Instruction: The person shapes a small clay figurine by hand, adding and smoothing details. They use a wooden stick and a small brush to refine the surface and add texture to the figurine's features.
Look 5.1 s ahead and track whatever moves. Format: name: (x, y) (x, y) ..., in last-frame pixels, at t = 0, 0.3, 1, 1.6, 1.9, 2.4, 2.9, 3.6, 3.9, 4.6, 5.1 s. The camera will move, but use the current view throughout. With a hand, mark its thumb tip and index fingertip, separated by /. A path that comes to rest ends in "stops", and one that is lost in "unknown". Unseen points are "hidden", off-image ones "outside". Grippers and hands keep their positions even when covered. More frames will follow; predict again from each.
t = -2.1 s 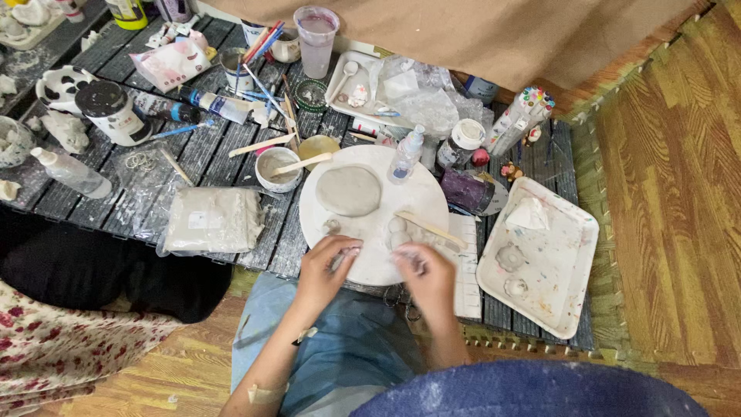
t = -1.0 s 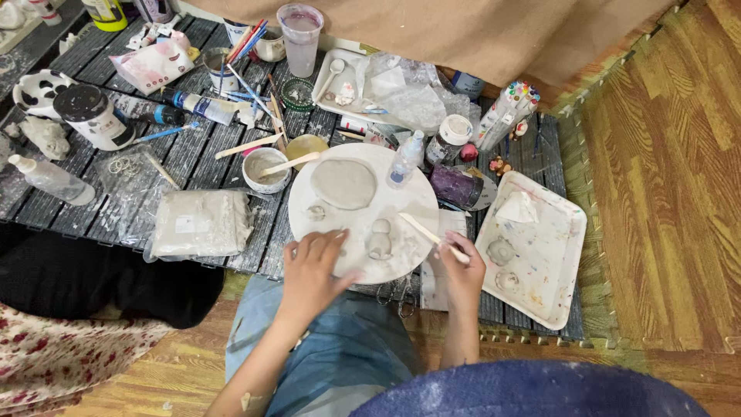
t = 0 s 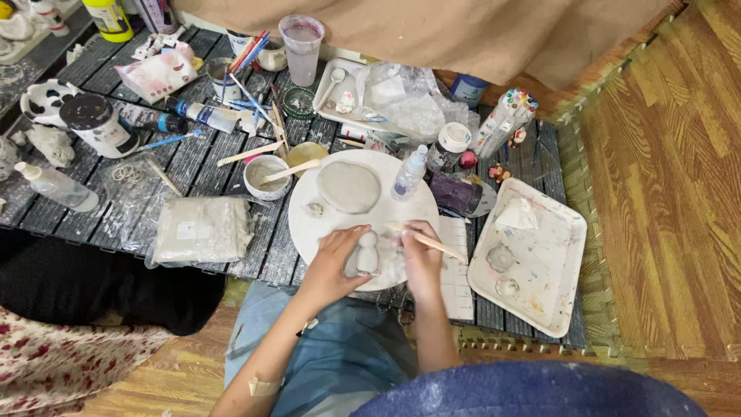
wooden sculpting stick: (431, 242) (426, 261) (413, 273) (414, 272) (414, 272) (404, 279) (407, 282) (407, 284) (407, 283) (406, 285) (433, 270)
right hand: (407, 231)/(404, 221) (394, 246)/(399, 244) (384, 249)/(392, 250) (385, 249)/(391, 250) (386, 249)/(393, 250) (372, 253)/(380, 254) (375, 253)/(384, 255) (376, 253)/(384, 254) (375, 252)/(384, 252) (375, 253)/(384, 252) (406, 239)/(407, 227)

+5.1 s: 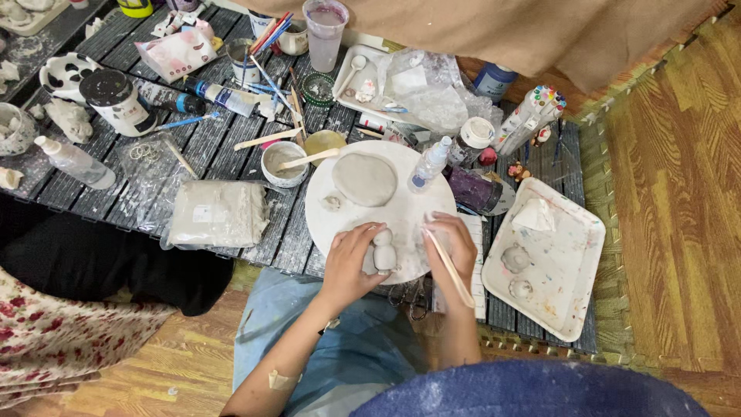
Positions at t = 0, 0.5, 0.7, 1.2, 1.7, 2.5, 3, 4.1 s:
small gray clay figurine: (384, 250) (378, 248) (348, 242) (281, 202) (282, 201) (283, 202) (282, 203) (313, 237)
wooden sculpting stick: (449, 268) (409, 251) hidden hidden hidden hidden hidden (392, 211)
small blue paintbrush: hidden hidden hidden hidden hidden hidden (339, 57) (374, 236)
left hand: (387, 274)/(380, 225) (387, 275)/(375, 218) (360, 265)/(339, 212) (297, 220)/(266, 180) (297, 218)/(266, 178) (298, 223)/(268, 178) (297, 223)/(268, 178) (329, 259)/(300, 211)
right hand: (422, 235)/(425, 223) (400, 211)/(402, 201) (342, 143)/(341, 138) (345, 68)/(341, 50) (345, 66)/(343, 62) (316, 71)/(321, 58) (345, 38)/(339, 49) (421, 232)/(403, 236)

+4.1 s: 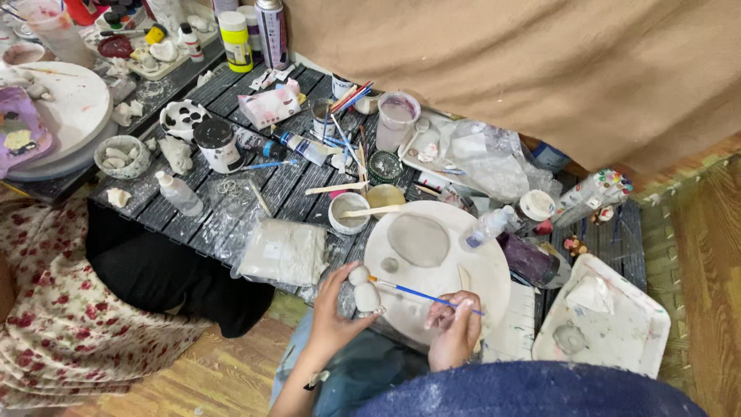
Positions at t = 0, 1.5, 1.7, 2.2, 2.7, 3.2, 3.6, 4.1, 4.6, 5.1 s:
small gray clay figurine: (365, 291) (377, 309) (379, 309) (380, 311) (380, 309) (381, 311) (378, 306) (341, 286) (338, 284) (369, 299)
small blue paintbrush: (424, 295) (425, 329) (434, 330) (435, 326) (442, 315) (447, 307) (464, 290) (401, 93) hidden hidden
left hand: (377, 313)/(355, 265) (382, 334)/(374, 280) (381, 335)/(377, 282) (382, 336)/(378, 284) (385, 336)/(377, 282) (388, 338)/(378, 283) (385, 335)/(371, 278) (359, 306)/(326, 266) (353, 305)/(322, 264) (380, 324)/(364, 275)
right hand: (473, 297)/(454, 299) (472, 353)/(453, 340) (479, 350)/(460, 340) (482, 338)/(464, 334) (502, 330)/(480, 325) (490, 310)/(469, 310) (500, 296)/(483, 294) (409, 93)/(414, 92) (390, 249)/(385, 239) (393, 289)/(396, 280)

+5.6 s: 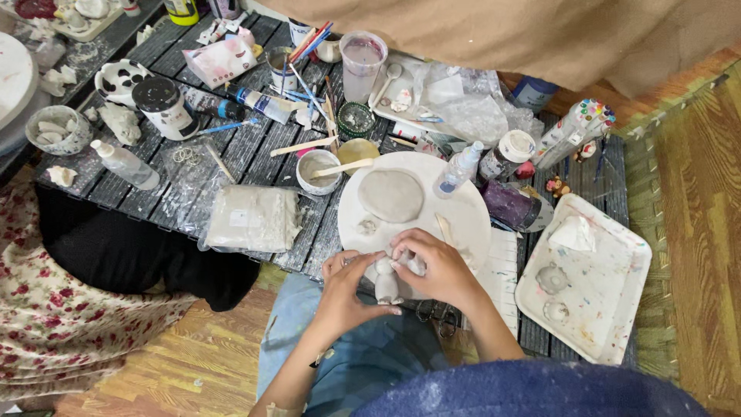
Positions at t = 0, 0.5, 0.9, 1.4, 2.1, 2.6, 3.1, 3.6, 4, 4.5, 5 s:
small gray clay figurine: (386, 283) (387, 286) (387, 284) (392, 287) (400, 290) (395, 286) (396, 291) (386, 256) stops
left hand: (396, 315)/(383, 254) (403, 312)/(375, 254) (374, 280)/(368, 260) (380, 278)/(380, 264) (387, 290)/(383, 281) (383, 289)/(378, 262) (392, 296)/(386, 271) (381, 260)/(380, 232) (382, 250)/(386, 233) (377, 244)/(387, 236) (383, 250)/(383, 234)
right hand: (396, 266)/(398, 257) (384, 270)/(385, 260) (399, 256)/(389, 254) (396, 267)/(392, 260) (401, 268)/(397, 261) (399, 266)/(393, 255) (402, 275)/(391, 261) (389, 278)/(396, 241) (389, 269)/(395, 241) (395, 273)/(395, 247) (387, 275)/(389, 248)

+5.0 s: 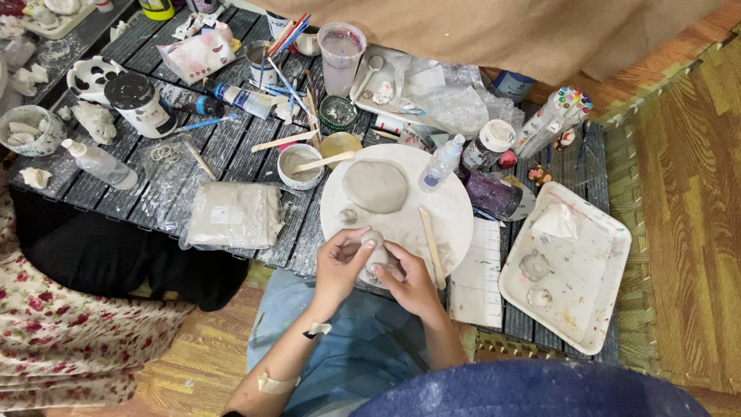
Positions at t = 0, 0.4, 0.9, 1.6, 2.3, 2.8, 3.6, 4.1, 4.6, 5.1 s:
left hand: (370, 245)/(370, 229) (366, 243)/(374, 232) (361, 241)/(374, 233) (370, 252)/(370, 229) (362, 245)/(375, 234) (366, 252)/(370, 232) (368, 250)/(369, 232) (372, 255)/(370, 231) (374, 259)/(361, 231) (370, 253)/(370, 241)

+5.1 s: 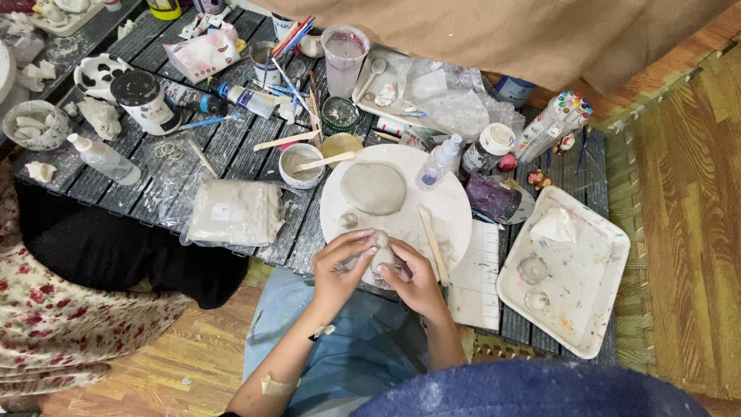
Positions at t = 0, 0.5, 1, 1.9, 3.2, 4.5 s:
small gray clay figurine: (382, 254) (382, 250) (354, 244) (378, 276) stops
tiny gray clay ball: hidden hidden (380, 277) (391, 262) hidden hidden
left hand: (372, 252)/(372, 240) (389, 290)/(376, 226) (366, 267)/(345, 217) (382, 305)/(378, 251) (379, 302)/(378, 253) (379, 304)/(381, 255)
right hand: (381, 269)/(382, 239) (388, 267)/(387, 241) (389, 286)/(389, 264) (396, 267)/(394, 255) (388, 266)/(382, 246) (388, 268)/(383, 249)

